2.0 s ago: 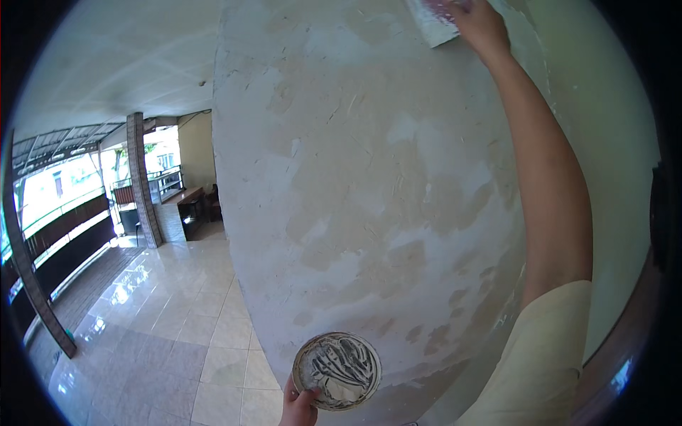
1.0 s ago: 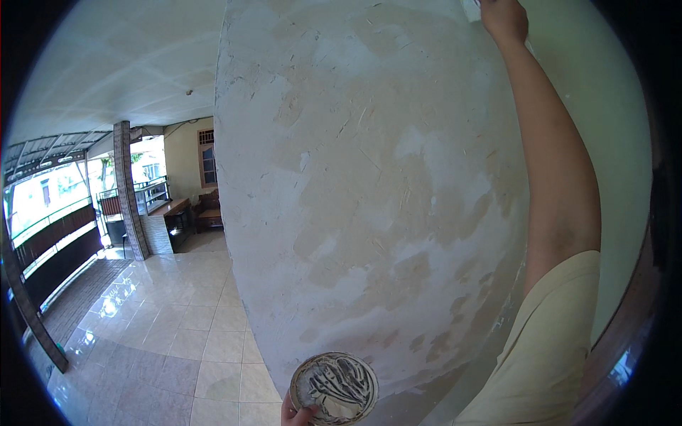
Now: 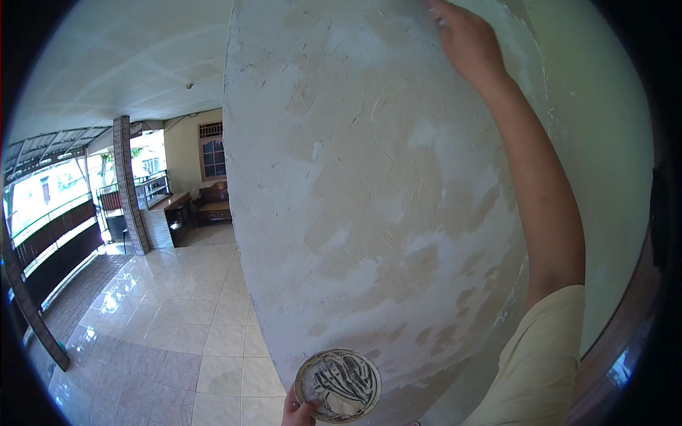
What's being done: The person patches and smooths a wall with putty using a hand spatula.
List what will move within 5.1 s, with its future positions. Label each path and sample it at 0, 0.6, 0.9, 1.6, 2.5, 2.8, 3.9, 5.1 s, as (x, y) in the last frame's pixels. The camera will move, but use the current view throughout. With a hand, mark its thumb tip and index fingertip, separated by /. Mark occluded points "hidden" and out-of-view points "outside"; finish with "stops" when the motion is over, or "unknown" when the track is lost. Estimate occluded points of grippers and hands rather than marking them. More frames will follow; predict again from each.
round putty tray: (338, 386) (339, 383) (340, 380) (347, 393) (364, 380) (374, 375) (375, 371) (363, 387)
red putty spatula: (434, 11) (461, 128) (420, 328) (397, 372) (452, 366) (447, 373) (400, 384) (494, 290)
left hand: (313, 402)/(313, 380) (318, 400)/(312, 373) (318, 400)/(306, 371) (324, 416)/(314, 390) (350, 409)/(325, 388) (363, 405)/(337, 387) (363, 400)/(352, 376) (343, 404)/(335, 381)
right hand: (438, 21)/outside (484, 147)/(481, 124) (440, 338)/(438, 319) (418, 390)/(409, 381) (474, 358)/(468, 346) (463, 363)/(459, 350) (416, 370)/(406, 360) (496, 302)/(502, 295)

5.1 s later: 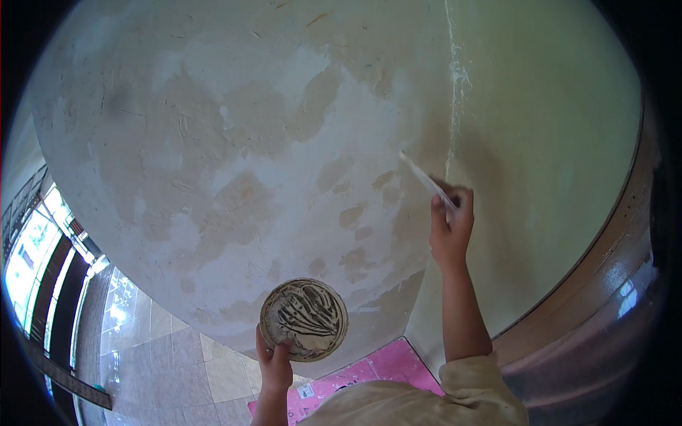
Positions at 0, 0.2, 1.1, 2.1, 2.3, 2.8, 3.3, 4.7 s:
round putty tray: (304, 319) (307, 319) (309, 321) (313, 321) (311, 319) (315, 319) (313, 318) (341, 347)
red putty spatula: (428, 183) (422, 121) (378, 180) (366, 220) (400, 249) (380, 271) (388, 308) (393, 302)
left hand: (287, 343)/(274, 318) (290, 343)/(276, 318) (293, 344)/(279, 319) (298, 344)/(282, 320) (296, 344)/(279, 321) (301, 343)/(283, 321) (306, 346)/(283, 326) (324, 365)/(308, 345)
right hand: (435, 199)/(442, 190) (431, 153)/(426, 124) (394, 211)/(377, 182) (375, 244)/(356, 225) (397, 264)/(391, 245) (392, 284)/(388, 267) (402, 300)/(396, 286) (404, 309)/(397, 286)

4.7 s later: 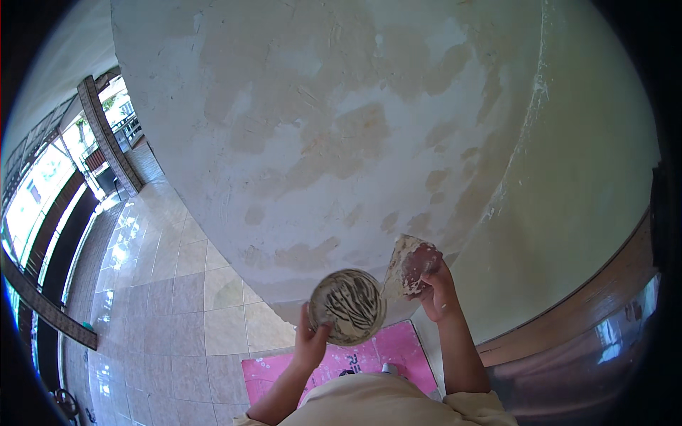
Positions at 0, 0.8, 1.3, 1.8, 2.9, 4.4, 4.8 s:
round putty tray: (347, 307) (315, 303) (318, 301) (320, 301) (314, 304) stops
red putty spatula: (413, 265) (398, 203) outside outside (311, 95) (322, 119) (372, 208)
left hand: (327, 323)/(314, 299) (299, 319)/(293, 298) (300, 318)/(295, 296) (301, 317)/(296, 295) (298, 320)/(293, 297) stops
right hand: (424, 273)/(419, 251) (410, 219)/(403, 198) (396, 11)/outside (370, 12)/outside (327, 126)/(298, 105) (332, 148)/(305, 132) (382, 234)/(367, 218)

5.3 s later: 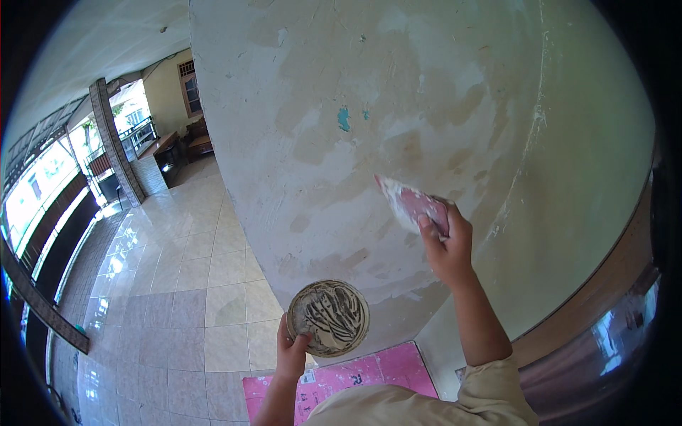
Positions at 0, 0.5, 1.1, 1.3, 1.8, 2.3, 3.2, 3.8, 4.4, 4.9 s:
red putty spatula: (413, 207) (374, 160) (384, 162) (381, 158) (391, 154) (384, 147) (415, 129) (383, 124) (371, 163) (384, 174)
right hand: (423, 217)/(425, 202) (391, 185)/(371, 162) (393, 186)/(374, 171) (392, 182)/(373, 164) (404, 178)/(384, 157) (395, 173)/(376, 155) (430, 120)/(427, 113) (403, 116)/(412, 116) (380, 183)/(367, 169) (389, 194)/(374, 180)

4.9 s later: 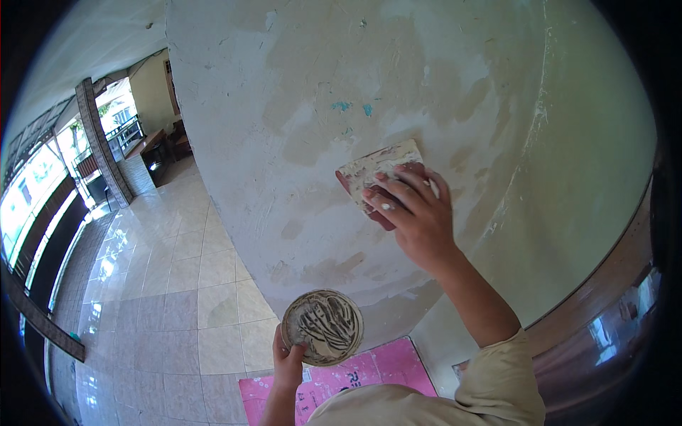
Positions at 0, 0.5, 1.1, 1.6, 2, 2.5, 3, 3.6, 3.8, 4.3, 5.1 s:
red putty spatula: (382, 181) (378, 174) (376, 142) (331, 172) (340, 160) (314, 212) (313, 199) (317, 223) (365, 126) (329, 155) (422, 283)
right hand: (387, 202)/(372, 188) (388, 197)/(375, 181) (369, 180)/(357, 150) (327, 201)/(309, 175) (368, 184)/(354, 145) (323, 235)/(301, 218) (319, 230)/(300, 216) (332, 244)/(311, 232) (350, 176)/(333, 153) (326, 193)/(308, 176) (434, 283)/(434, 267)

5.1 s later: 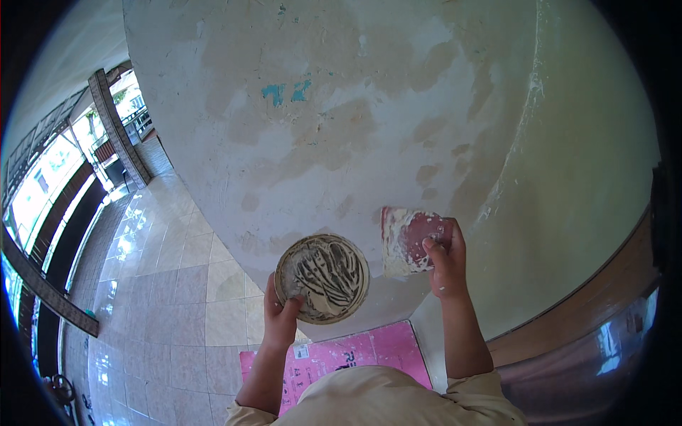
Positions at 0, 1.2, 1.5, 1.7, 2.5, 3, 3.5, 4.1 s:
round putty tray: (322, 278) (346, 269) (355, 263) (352, 266) (337, 292) (337, 288) (334, 285) (333, 284)
red putty spatula: (415, 240) (409, 277) (427, 275) (419, 286) (415, 271) (395, 124) (430, 103) (405, 102)
left hand: (299, 298)/(292, 269) (340, 306)/(307, 296) (344, 300)/(312, 284) (344, 303)/(312, 286) (331, 320)/(307, 299) (320, 311)/(306, 288) (315, 304)/(306, 281) (314, 301)/(305, 278)
right hand: (426, 239)/(427, 225) (413, 298)/(402, 287) (427, 302)/(421, 298) (421, 310)/(415, 308) (423, 272)/(428, 267) (409, 117)/(417, 105) (438, 93)/(445, 85) (421, 126)/(416, 109)

